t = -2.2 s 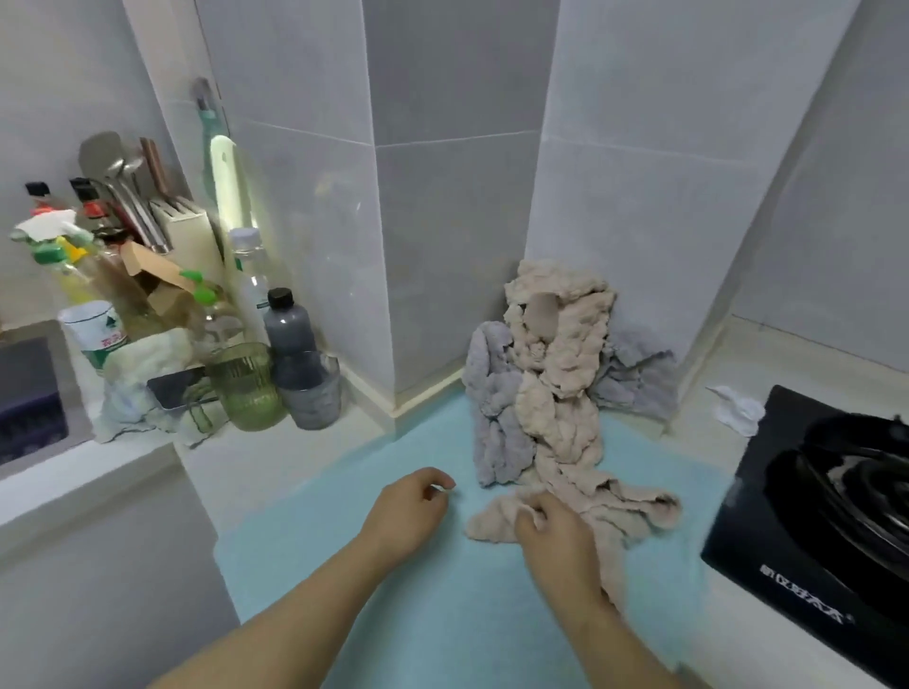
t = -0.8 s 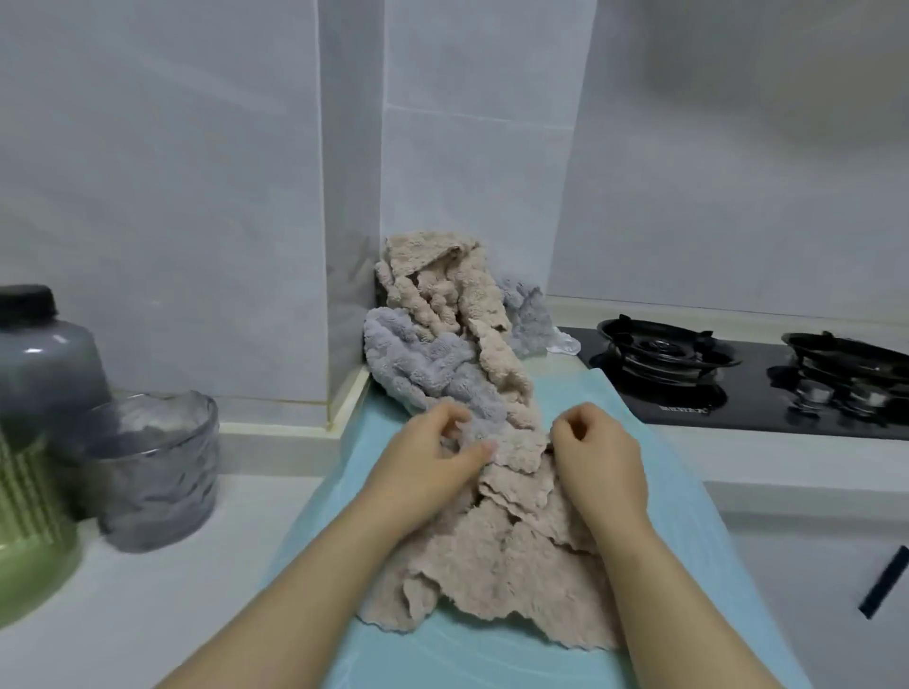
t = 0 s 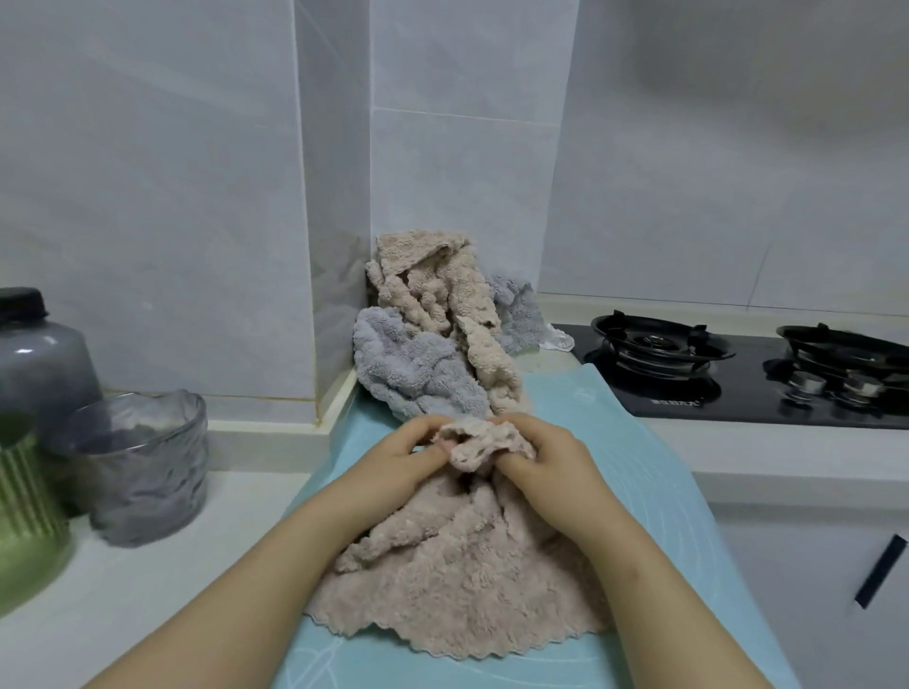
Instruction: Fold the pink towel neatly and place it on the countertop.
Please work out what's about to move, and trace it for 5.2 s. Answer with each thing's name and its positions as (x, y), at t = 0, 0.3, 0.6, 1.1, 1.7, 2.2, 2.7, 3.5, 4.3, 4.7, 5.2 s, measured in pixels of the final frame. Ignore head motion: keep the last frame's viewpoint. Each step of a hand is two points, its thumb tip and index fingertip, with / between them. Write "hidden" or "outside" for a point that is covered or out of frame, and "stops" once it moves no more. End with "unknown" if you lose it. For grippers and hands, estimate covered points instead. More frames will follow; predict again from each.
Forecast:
pink towel: (469, 547) (462, 541) (459, 533) (456, 530) (466, 514) (466, 514) (461, 512) (468, 507) (475, 509) (476, 497) (476, 593)
left hand: (460, 440)/(471, 427) (446, 433)/(452, 419) (427, 421)/(437, 408) (417, 430)/(411, 414) (394, 402)/(396, 410) (364, 391)/(353, 396) (354, 384)/(369, 373) (437, 466)/(435, 451) (413, 655)/(424, 570) (394, 592)/(408, 545) (386, 665)/(407, 622)
right hand: (491, 451)/(469, 436) (485, 421)/(467, 408) (509, 416)/(490, 404) (515, 438)/(499, 398) (559, 368)/(546, 388) (593, 415)/(586, 397) (587, 405)/(572, 404) (536, 456)/(530, 463) (556, 591)/(521, 543) (582, 545)/(567, 543) (614, 592)/(651, 624)

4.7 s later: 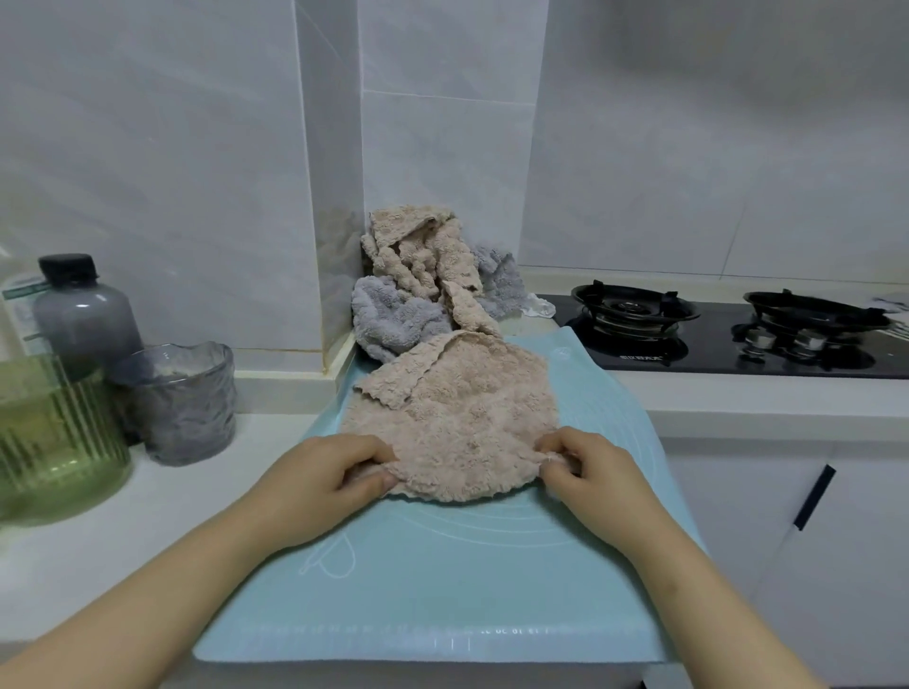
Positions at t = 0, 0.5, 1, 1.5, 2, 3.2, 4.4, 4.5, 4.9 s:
pink towel: (457, 419) (455, 475) (452, 512) (448, 511) (449, 507) (450, 470) (463, 433) stops
left hand: (393, 480)/(403, 459) (387, 497)/(403, 500) (406, 414)/(390, 402) (395, 385)/(395, 378) (422, 417)/(416, 395) (364, 543)/(369, 538) (367, 437)/(367, 418) (380, 405)/(376, 396) (386, 378)/(388, 376)
right hand: (544, 455)/(532, 455) (562, 479)/(587, 497) (528, 404)/(528, 423) (532, 415)/(529, 432) (514, 427)/(512, 434) (539, 524)/(537, 535) (528, 398)/(547, 390) (528, 398)/(542, 389) (553, 385)/(546, 383)

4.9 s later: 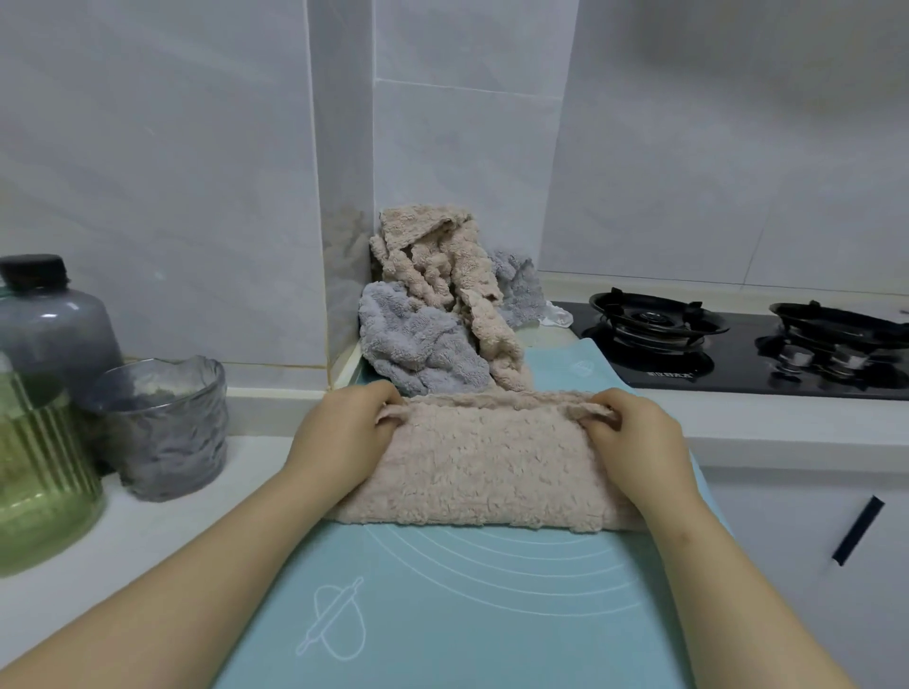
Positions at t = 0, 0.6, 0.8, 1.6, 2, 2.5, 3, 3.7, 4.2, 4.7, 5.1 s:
pink towel: (490, 463) (498, 492) (498, 494) (498, 484) (496, 473) (515, 410) (500, 498) (504, 471) (501, 467) (510, 466) (514, 459)
left hand: (399, 400)/(401, 397) (409, 436)/(390, 434) (409, 441)/(385, 439) (395, 406)/(375, 423) (385, 394)/(383, 387) (375, 353)/(376, 346) (401, 423)/(389, 380) (416, 454)/(409, 405) (403, 464)/(392, 393) (502, 483)/(493, 406) (480, 407)/(469, 362)
right hand: (587, 411)/(577, 408) (577, 446)/(584, 445) (588, 457)/(591, 450) (589, 425)/(599, 420) (585, 419)/(585, 415) (645, 347)/(667, 346) (599, 425)/(616, 402) (617, 435)/(625, 393) (602, 433)/(625, 394) (606, 423)/(616, 395) (583, 392)/(591, 349)

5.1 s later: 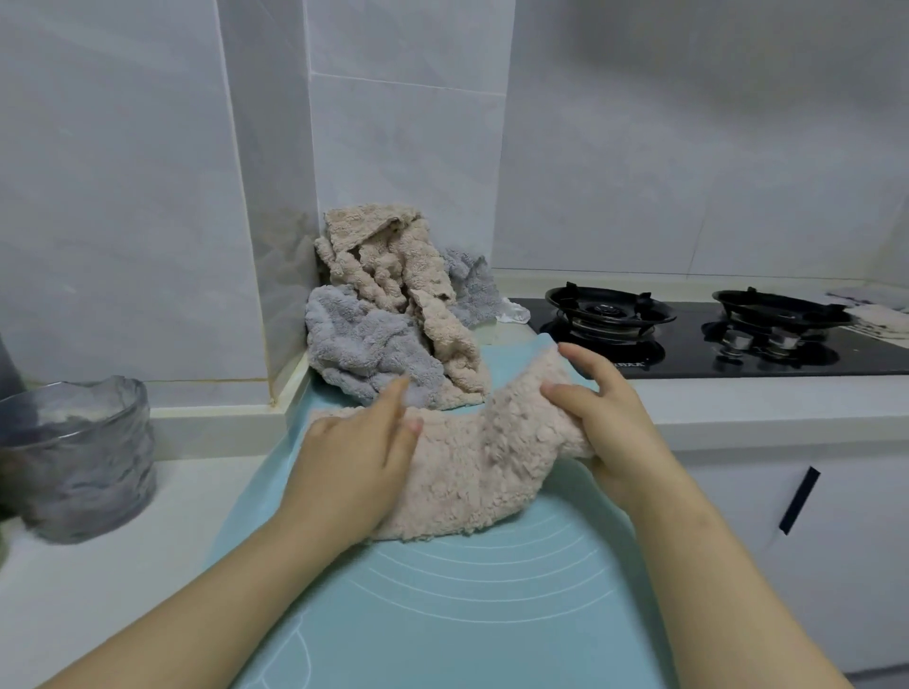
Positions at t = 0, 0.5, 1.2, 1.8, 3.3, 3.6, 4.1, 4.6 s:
pink towel: (469, 462) (427, 470) (385, 466) (372, 463) (384, 468) (383, 467) (406, 457) (408, 463)
left hand: (429, 412)/(419, 364) (402, 381)/(425, 408) (369, 444)/(389, 425) (315, 454)/(340, 418) (367, 456)/(354, 422) (370, 461)/(352, 424) (378, 452)/(362, 387) (376, 436)/(339, 362)
right hand: (536, 388)/(542, 344) (490, 380)/(470, 374) (419, 475)/(409, 460) (410, 515)/(392, 462) (416, 435)/(438, 404) (403, 455)/(420, 440) (420, 428)/(412, 418) (437, 405)/(418, 409)

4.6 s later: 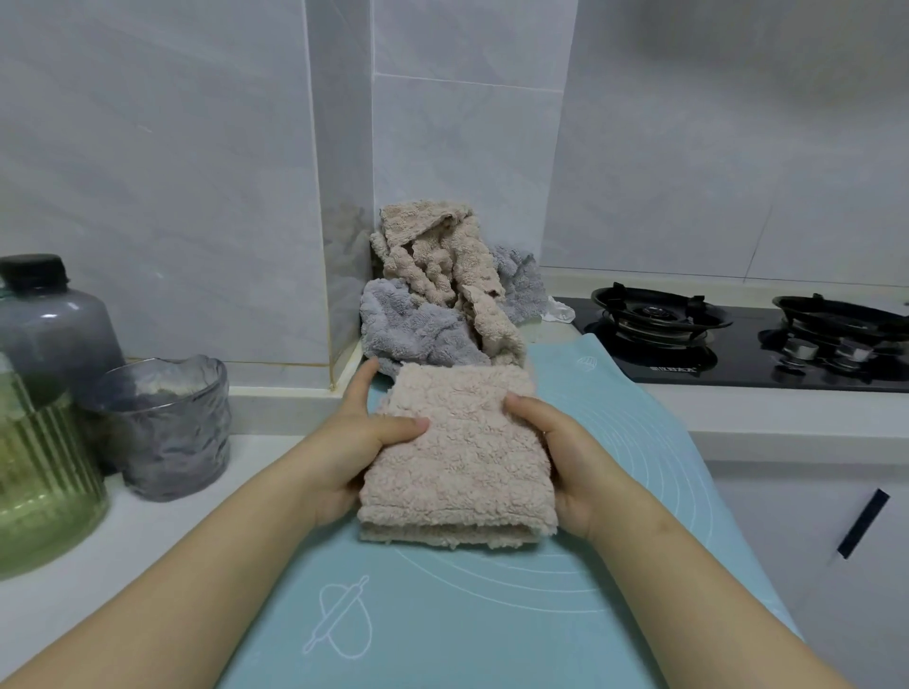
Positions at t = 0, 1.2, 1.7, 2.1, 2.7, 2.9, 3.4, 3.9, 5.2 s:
pink towel: (459, 452) (519, 392) outside outside outside outside outside outside outside
left hand: (430, 424)/(396, 352) (465, 448)/(447, 371) (849, 322)/(829, 283) outside outside outside outside outside outside
right hand: (490, 398)/(470, 401) (492, 441)/(492, 376) outside outside outside outside outside outside outside

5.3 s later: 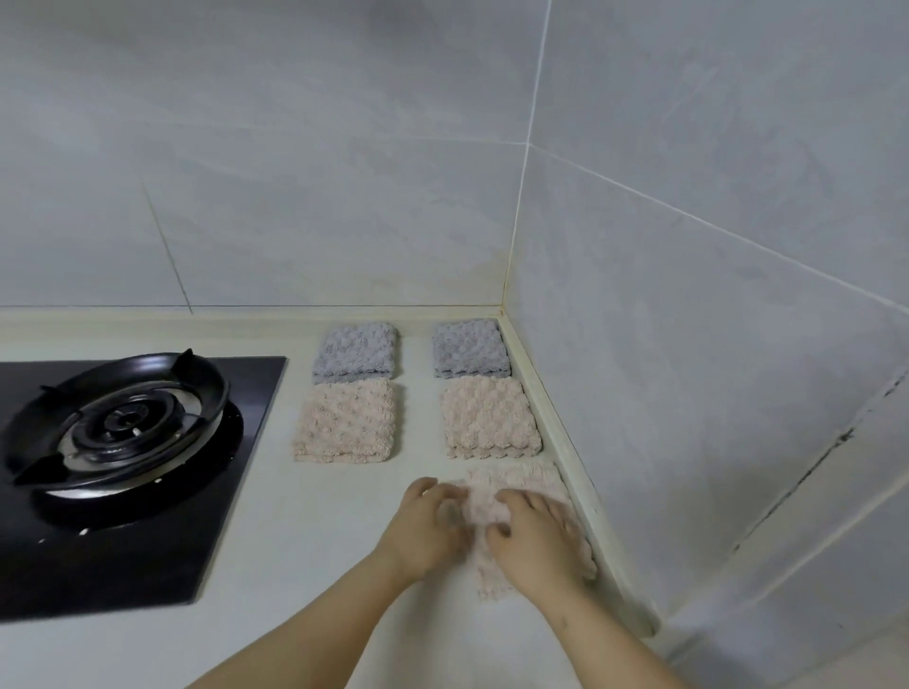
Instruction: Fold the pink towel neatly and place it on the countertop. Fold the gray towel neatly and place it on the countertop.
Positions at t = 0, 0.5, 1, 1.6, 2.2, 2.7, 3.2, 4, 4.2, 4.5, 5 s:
pink towel: (518, 521) (425, 552) hidden hidden hidden hidden hidden hidden hidden hidden hidden
left hand: (462, 526)/(461, 491) outside unknown
right hand: (492, 518)/(493, 482) (8, 635)/(1, 626) unknown

